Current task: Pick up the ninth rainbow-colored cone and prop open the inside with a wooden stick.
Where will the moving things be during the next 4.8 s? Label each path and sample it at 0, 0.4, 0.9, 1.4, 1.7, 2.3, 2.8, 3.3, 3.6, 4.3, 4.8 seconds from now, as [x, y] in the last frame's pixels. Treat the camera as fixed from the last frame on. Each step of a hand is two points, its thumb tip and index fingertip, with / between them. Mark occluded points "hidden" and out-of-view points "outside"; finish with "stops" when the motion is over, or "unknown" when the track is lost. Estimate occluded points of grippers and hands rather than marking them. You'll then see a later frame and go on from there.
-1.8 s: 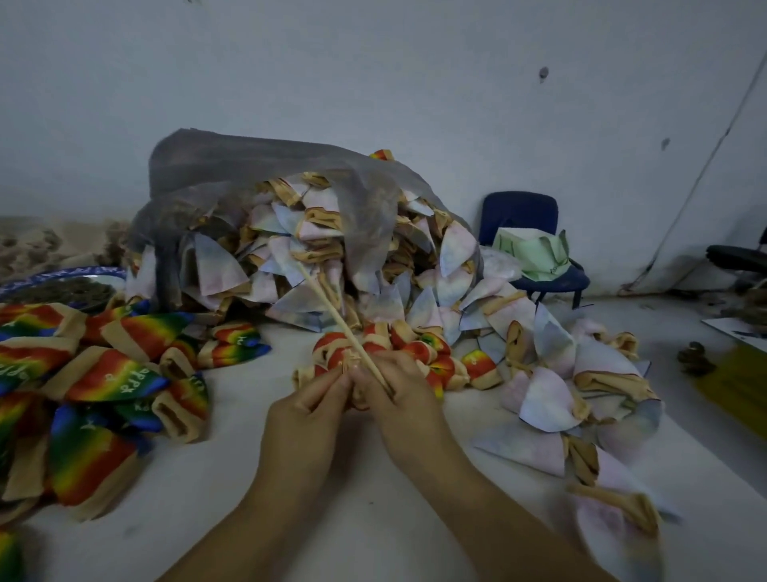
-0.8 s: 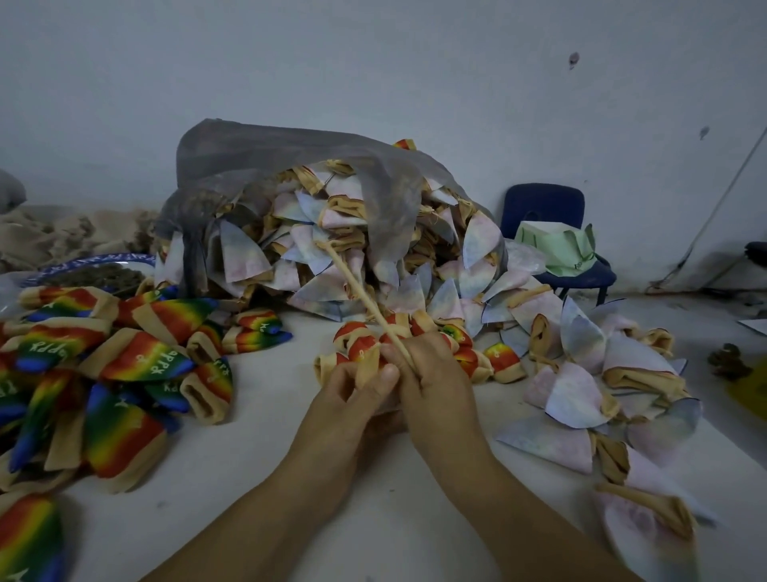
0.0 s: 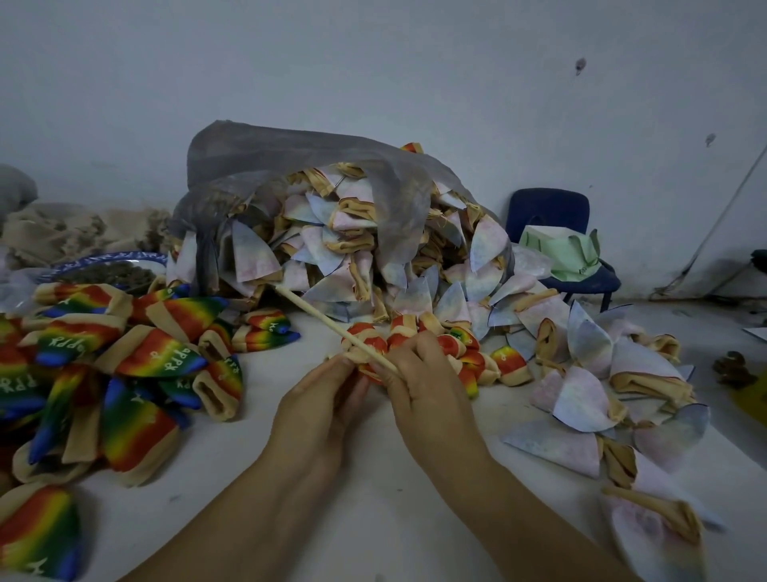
wooden stick: [338, 329] [417, 288] [444, 340] [445, 329] [408, 298] [420, 322] [435, 313] [425, 336] [387, 313] [372, 318] [367, 328]
rainbow fabric cone with tan cuff: [364, 362] [395, 360] [387, 363] [394, 369] [388, 368] [367, 365] [393, 361] [367, 366] [352, 355] [370, 372] [369, 364]
left hand: [352, 358]/[363, 351] [381, 365]/[391, 355] [376, 350]/[399, 344] [380, 354]/[388, 356] [372, 354]/[383, 359] [351, 340]/[377, 342] [411, 366]/[408, 322] [409, 361]/[391, 344] [376, 336]/[396, 360] [360, 331]/[396, 370] [371, 336]/[384, 366]
right hand: [381, 357]/[383, 366] [415, 337]/[407, 356] [412, 346]/[393, 349] [411, 344]/[398, 352] [405, 344]/[401, 358] [388, 345]/[368, 364] [410, 339]/[389, 353] [400, 348]/[393, 370] [378, 366]/[366, 354] [372, 382]/[363, 362] [361, 375]/[367, 388]

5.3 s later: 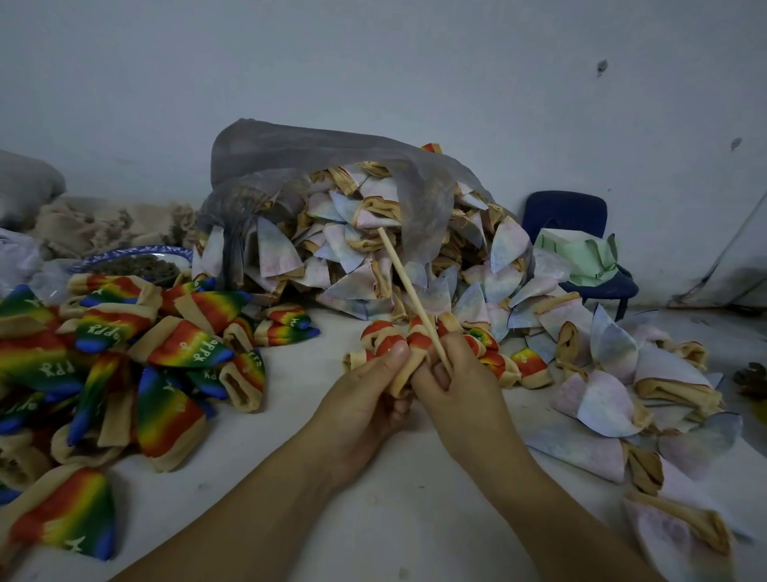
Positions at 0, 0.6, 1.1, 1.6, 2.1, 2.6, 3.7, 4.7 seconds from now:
wooden stick: [416, 302] [379, 368] [392, 384] [327, 359] [393, 342] [393, 345] [366, 393] [377, 381]
rainbow fabric cone with tan cuff: [407, 358] [327, 350] [339, 363] [274, 328] [298, 337] [322, 346] [319, 367] [333, 358]
left hand: [406, 343]/[426, 367] [313, 316]/[349, 320] [354, 326]/[361, 331] [366, 330]/[368, 375] [341, 336]/[344, 315] [345, 324]/[335, 333] [326, 311]/[339, 317] [343, 327]/[349, 316]
right hand: [408, 357]/[423, 371] [416, 381]/[426, 411] [407, 390]/[434, 421] [368, 389]/[369, 405] [417, 364]/[408, 390] [420, 366]/[414, 391] [375, 400]/[393, 425] [388, 390]/[422, 423]

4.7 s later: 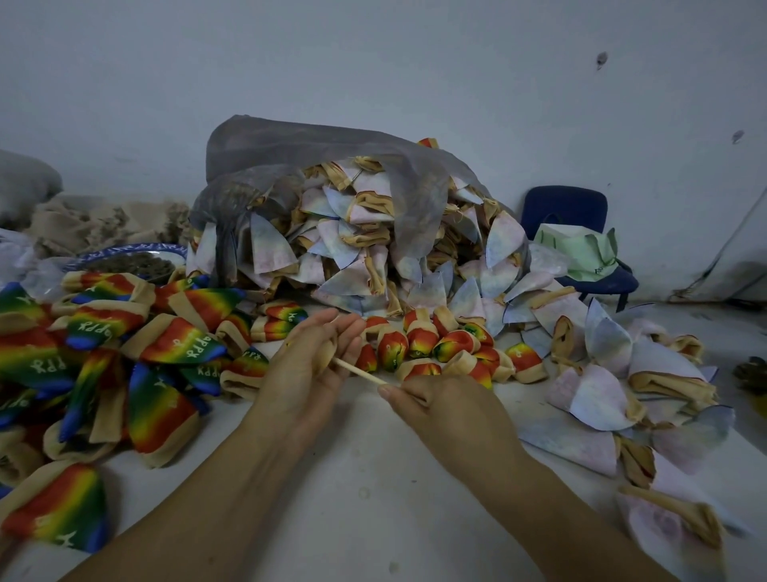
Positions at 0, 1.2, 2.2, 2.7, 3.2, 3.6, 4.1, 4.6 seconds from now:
wooden stick: [369, 377] [380, 366] [382, 368] [360, 368] [381, 361] [371, 377] [352, 382] [353, 376]
rainbow fabric cone with tan cuff: [324, 354] [322, 331] [322, 338] [307, 323] [334, 328] [327, 349] [293, 340] [301, 344]
left hand: [335, 323]/[341, 312] [348, 318]/[373, 314] [362, 319]/[346, 370] [345, 293]/[341, 354] [323, 309]/[365, 327] [331, 336]/[332, 287] [334, 324]/[325, 360] [330, 312]/[342, 351]
right hand: [379, 385]/[414, 418] [393, 376]/[403, 400] [401, 371]/[406, 410] [372, 368]/[375, 430] [400, 366]/[412, 415] [397, 383]/[411, 423] [366, 388]/[380, 440] [363, 378]/[383, 431]

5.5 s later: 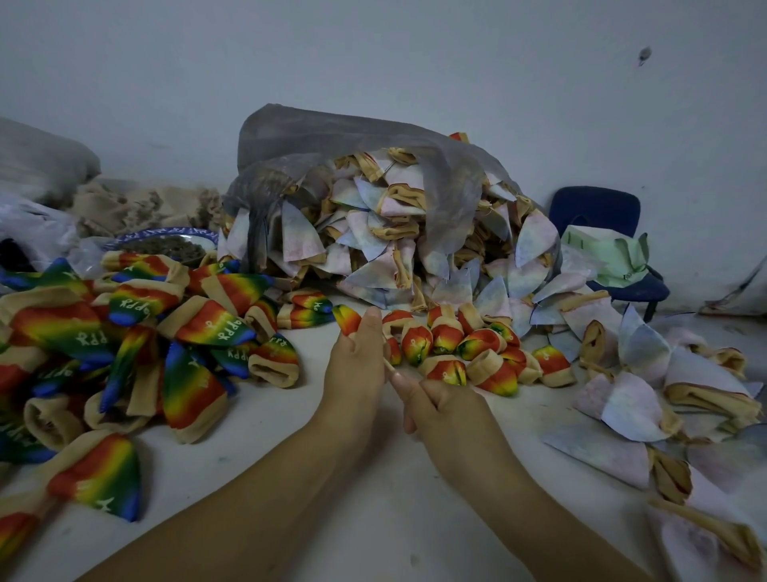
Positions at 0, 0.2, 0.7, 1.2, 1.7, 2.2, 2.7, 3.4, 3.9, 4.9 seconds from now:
wooden stick: [391, 367] [387, 362] [384, 367] [398, 362] [427, 360] [415, 357] [412, 352] [425, 345] [430, 341] [428, 351]
rainbow fabric cone with tan cuff: [349, 322] [343, 332] [331, 321] [361, 318] [373, 328] [370, 332] [381, 319] [388, 315] [393, 317] [386, 323]
left hand: [373, 305]/[382, 351] [383, 315]/[382, 355] [354, 304]/[358, 351] [381, 308]/[395, 349] [386, 312]/[400, 307] [367, 316]/[381, 306] [381, 308]/[407, 301] [386, 307]/[398, 339] [404, 324]/[417, 348] [409, 326]/[403, 381]
right hand: [395, 371]/[407, 427] [401, 374]/[433, 417] [397, 372]/[412, 426] [405, 365]/[408, 414] [430, 363]/[457, 394] [429, 361]/[435, 383] [425, 358]/[419, 403] [437, 349]/[435, 389] [438, 344]/[435, 384] [428, 356]/[411, 355]

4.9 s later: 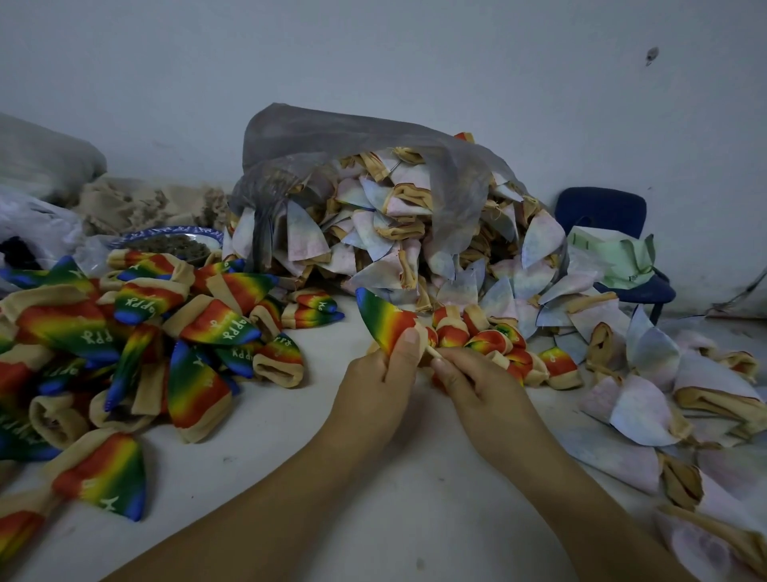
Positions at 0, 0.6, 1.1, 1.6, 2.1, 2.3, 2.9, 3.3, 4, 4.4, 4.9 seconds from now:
wooden stick: [434, 353] [427, 349] [451, 343] [456, 344] [464, 339] [456, 345] [455, 325] [465, 316] [462, 308] [462, 304] [485, 300]
rainbow fabric cone with tan cuff: [392, 324] [380, 330] [408, 317] [401, 325] [401, 331] [392, 328] [411, 382] [427, 357] [428, 353] [435, 355] [353, 284]
left hand: [415, 327]/[408, 383] [408, 331]/[420, 392] [407, 306]/[404, 325] [394, 320]/[396, 314] [394, 325]/[406, 325] [386, 334]/[390, 323] [407, 371]/[407, 386] [389, 310]/[424, 324] [418, 330]/[435, 338] [438, 345]/[448, 344] [347, 292]/[375, 297]
right hand: [434, 358]/[416, 357] [428, 351]/[411, 353] [453, 349]/[438, 351] [464, 355]/[454, 341] [464, 337]/[461, 338] [454, 345]/[451, 347] [449, 343]/[443, 375] [447, 342]/[454, 366] [458, 335]/[445, 367] [450, 340]/[450, 367] [483, 336]/[471, 368]

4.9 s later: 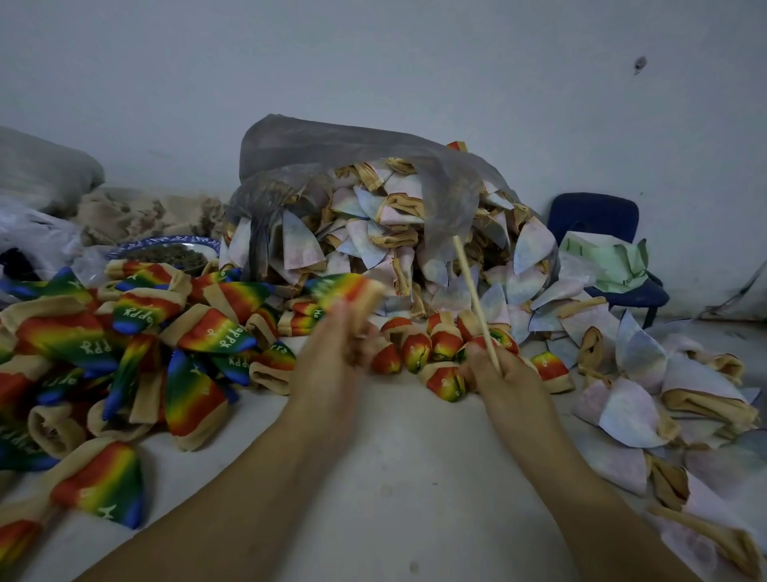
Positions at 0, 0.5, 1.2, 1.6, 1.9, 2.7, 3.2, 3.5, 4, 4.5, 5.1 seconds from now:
wooden stick: [477, 306] [478, 309] [495, 287] [510, 317] [492, 289] [437, 299] [439, 295] [447, 297] [441, 297] [424, 307] [449, 294]
rainbow fabric cone with tan cuff: [345, 293] [328, 338] [338, 346] stops
pale inside-out fabric cone with tan cuff: hidden hidden [421, 321] [459, 347] [449, 344] [432, 355] [431, 361] [424, 354] [432, 355] [427, 356] [417, 343]
left hand: [341, 300]/[369, 304] [373, 331]/[383, 322] [404, 313]/[401, 320] [437, 372]/[444, 352] [449, 357]/[455, 336] [417, 350]/[428, 340] [419, 360]/[429, 362] [405, 353]/[426, 352] [441, 370]/[438, 331] [419, 347]/[438, 345] [414, 346]/[431, 340]
right hand: [475, 341]/[464, 373] [481, 349]/[471, 374] [486, 330]/[465, 362] [477, 332]/[464, 348] [455, 345]/[454, 354] [438, 348]/[446, 352] [444, 350]/[452, 354] [441, 352]/[444, 341] [437, 351]/[433, 330] [432, 352]/[424, 351] [432, 346]/[455, 332]

